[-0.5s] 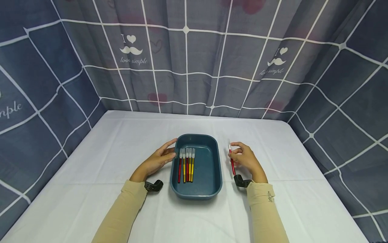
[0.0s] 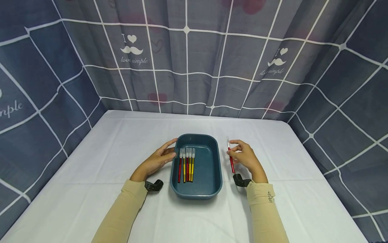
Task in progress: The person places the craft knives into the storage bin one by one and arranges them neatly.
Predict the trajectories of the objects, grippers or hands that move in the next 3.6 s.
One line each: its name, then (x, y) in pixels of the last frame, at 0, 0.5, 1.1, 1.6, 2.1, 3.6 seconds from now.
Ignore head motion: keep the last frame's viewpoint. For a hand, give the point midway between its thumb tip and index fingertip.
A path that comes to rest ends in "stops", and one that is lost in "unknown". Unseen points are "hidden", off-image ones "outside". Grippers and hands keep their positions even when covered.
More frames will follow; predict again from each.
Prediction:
red craft knife with clear cap: (230, 157) (228, 156) (221, 155) (212, 154) (204, 155) hidden
right hand: (227, 148) (224, 146) (218, 145) (208, 145) (201, 146) unknown

